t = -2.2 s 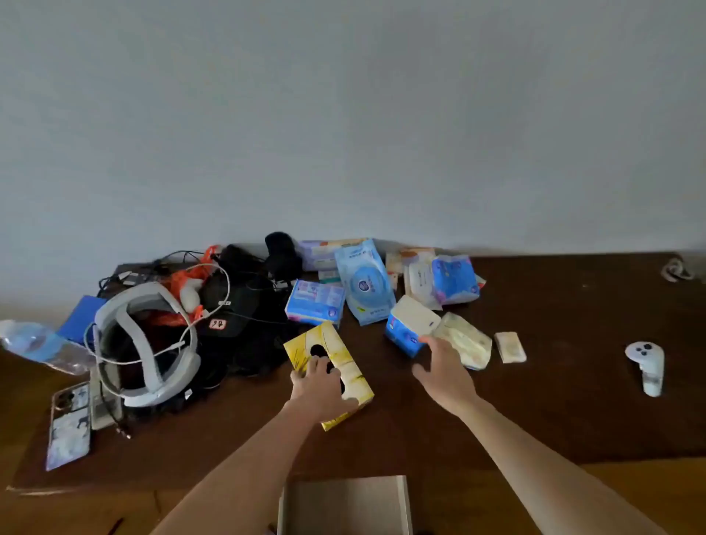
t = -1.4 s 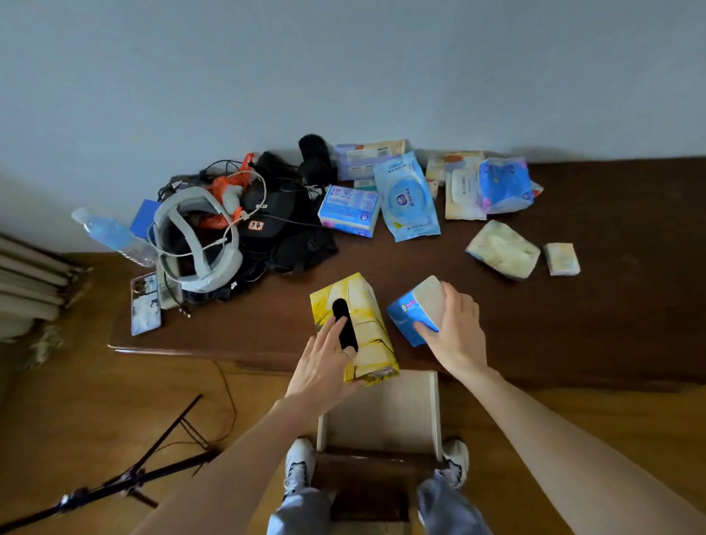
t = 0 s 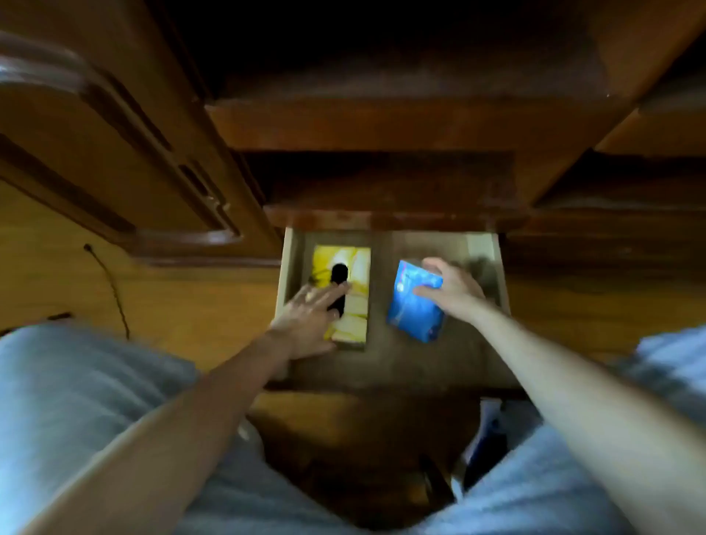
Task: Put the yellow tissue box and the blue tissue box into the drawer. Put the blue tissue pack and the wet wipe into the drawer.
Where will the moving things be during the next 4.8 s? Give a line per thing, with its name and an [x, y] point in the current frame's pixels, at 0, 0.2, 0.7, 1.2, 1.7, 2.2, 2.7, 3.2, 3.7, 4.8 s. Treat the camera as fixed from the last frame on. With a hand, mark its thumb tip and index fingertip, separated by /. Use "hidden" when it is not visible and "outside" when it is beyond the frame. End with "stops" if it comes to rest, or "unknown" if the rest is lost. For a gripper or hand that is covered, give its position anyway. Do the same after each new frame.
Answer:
yellow tissue box: [341, 293] [325, 313] [323, 329] stops
blue tissue pack: [417, 300] [426, 330] [423, 331] [420, 331] [377, 348] stops
left hand: [335, 345]/[333, 318] [335, 351]/[319, 320] [322, 351]/[305, 360] [335, 326]/[327, 325] [344, 335]/[333, 291] [367, 242]/[373, 211] outside outside outside outside
right hand: [414, 291]/[422, 263] [414, 322]/[417, 289] [414, 318]/[421, 284] [424, 332]/[428, 293] [376, 354]/[371, 307] [422, 235]/[410, 218] outside outside outside outside

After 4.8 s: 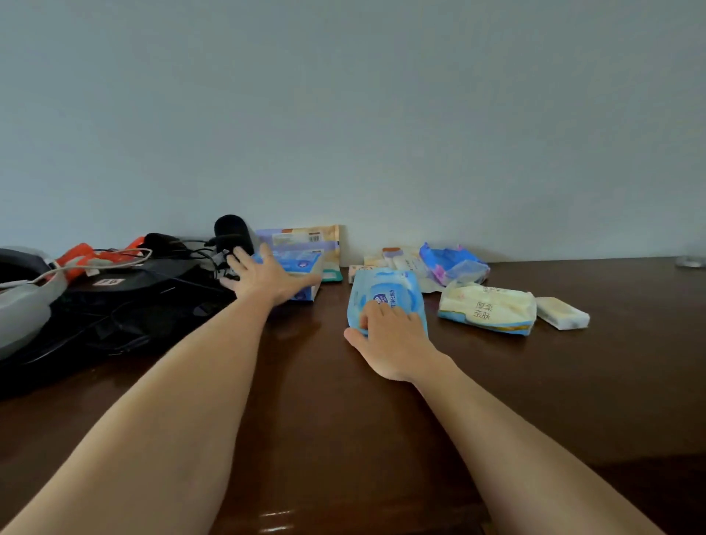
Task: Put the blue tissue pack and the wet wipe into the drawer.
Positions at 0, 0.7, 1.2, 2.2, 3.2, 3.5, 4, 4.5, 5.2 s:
blue tissue pack: [293, 274] [295, 313] outside outside outside outside outside outside outside
light blue wet wipes pack: [386, 299] [383, 342] outside outside outside outside outside outside outside
left hand: [321, 277]/[264, 246] [282, 269]/[278, 304] outside outside outside outside outside outside outside
right hand: [348, 327]/[365, 327] [338, 374]/[361, 373] outside outside outside outside outside outside outside

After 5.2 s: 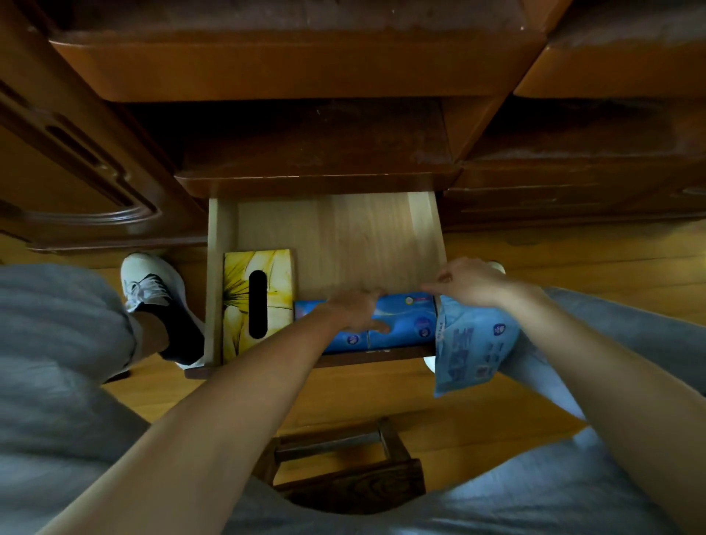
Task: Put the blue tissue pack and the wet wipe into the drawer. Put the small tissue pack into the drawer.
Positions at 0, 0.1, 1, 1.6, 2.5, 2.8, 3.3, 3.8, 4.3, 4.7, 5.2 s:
light blue wet wipes pack: [474, 342] [469, 323] [375, 223] [358, 266] [356, 277] [360, 270] stops
left hand: [392, 330]/[382, 292] [387, 319]/[384, 285] [312, 241]/[314, 237] [319, 280]/[327, 263] [306, 279]/[320, 241] [313, 263]/[333, 233] [302, 285]/[323, 266] outside outside outside outside
right hand: [420, 285]/[433, 291] [407, 250]/[418, 273] [432, 237]/[425, 233] [390, 277]/[371, 264] [384, 292]/[373, 245] [397, 268]/[383, 248] [408, 288]/[393, 272] outside outside outside outside

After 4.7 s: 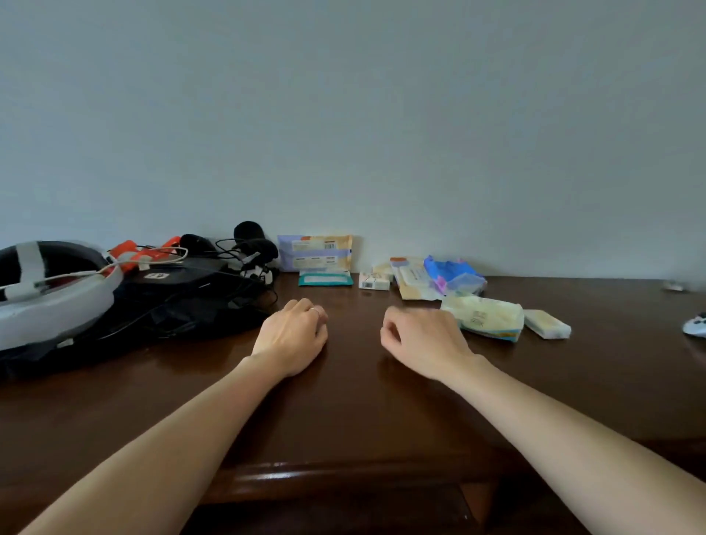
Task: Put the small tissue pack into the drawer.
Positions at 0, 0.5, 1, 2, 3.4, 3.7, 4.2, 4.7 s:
small teal and white wipes pack: [325, 279] [328, 277] [339, 329] outside outside outside outside outside
peach and purple wipes pack: [413, 278] [405, 270] [384, 293] outside outside outside outside outside
left hand: [324, 321]/[326, 318] [337, 286]/[324, 273] [337, 334]/[325, 313] outside outside outside outside outside
right hand: [382, 325]/[388, 330] [409, 286]/[414, 283] [408, 317]/[408, 308] outside outside outside outside outside

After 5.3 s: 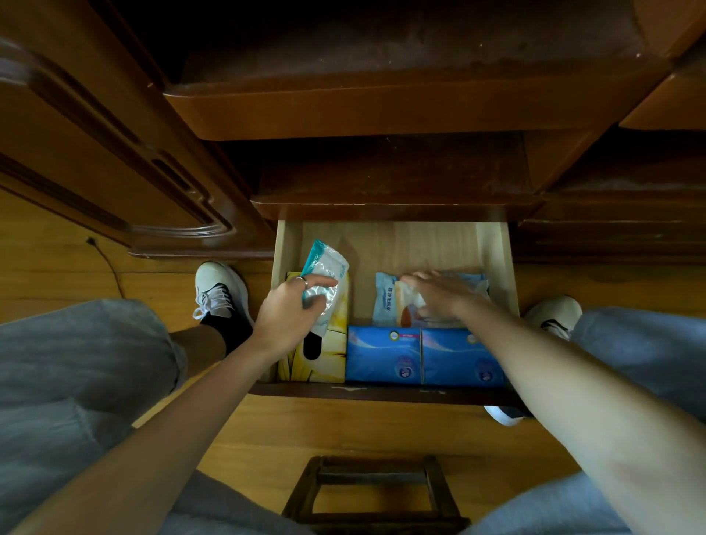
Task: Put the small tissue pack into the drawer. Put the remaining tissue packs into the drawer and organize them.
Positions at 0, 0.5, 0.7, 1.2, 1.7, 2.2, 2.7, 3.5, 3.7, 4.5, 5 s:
small teal and white wipes pack: [324, 280] [327, 280] [341, 276] [440, 285] [444, 302] [452, 303] stops
pink printed pocket tissue pack: outside outside outside outside outside outside outside outside outside outside [271, 309]
cream pocket tissue pack: outside outside outside outside outside outside outside outside outside hidden [345, 280]
left hand: [320, 293]/[333, 281] [317, 297]/[330, 268] [336, 293]/[317, 253] [363, 281]/[357, 272] [331, 319]/[334, 298] outside outside outside outside unknown
right hand: [417, 312]/[401, 275] [417, 304]/[411, 271] [405, 286]/[408, 252] [449, 278]/[459, 242] [460, 299]/[466, 270] outside unknown

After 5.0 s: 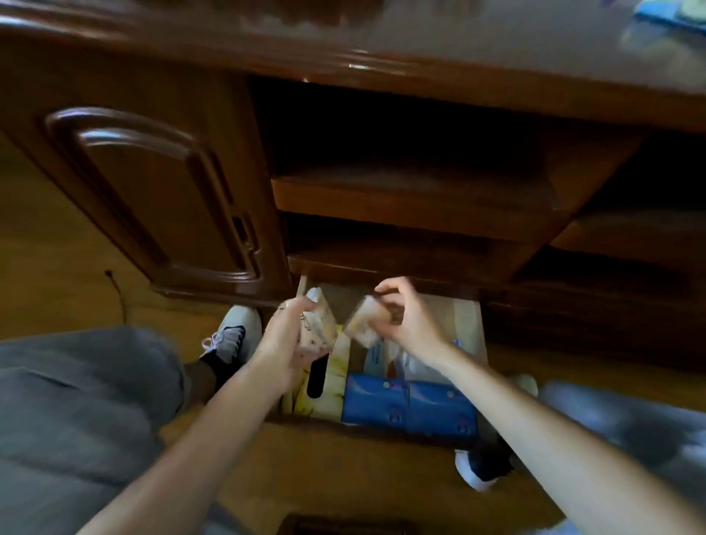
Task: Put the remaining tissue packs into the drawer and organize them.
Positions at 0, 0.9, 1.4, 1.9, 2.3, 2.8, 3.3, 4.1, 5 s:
pink printed pocket tissue pack: [310, 334] [305, 338] [303, 343] [347, 345] [322, 339] [323, 339] [320, 345] [366, 343] [358, 357]
cream pocket tissue pack: [367, 320] [359, 359] [360, 360] [363, 357] [366, 354] [366, 354] [366, 354] hidden hidden
pale yellow and white pocket tissue pack: [321, 312] [316, 324] [314, 330] [360, 343] [376, 319] [368, 340] [359, 355] hidden hidden
left hand: [319, 307]/[320, 313] [311, 319]/[310, 315] [313, 322]/[309, 319] [372, 355]/[354, 336] [340, 329]/[323, 321] [338, 322]/[327, 329] [327, 320]/[323, 334] [342, 328]/[333, 318] [339, 373]/[337, 349]
right hand: [365, 323]/[374, 293] [360, 353]/[369, 351] [370, 353]/[368, 350] [351, 329]/[343, 331] [387, 320]/[379, 298] [376, 337]/[377, 329] [361, 356]/[365, 347] [370, 348]/[365, 320] [361, 360]/[366, 342]

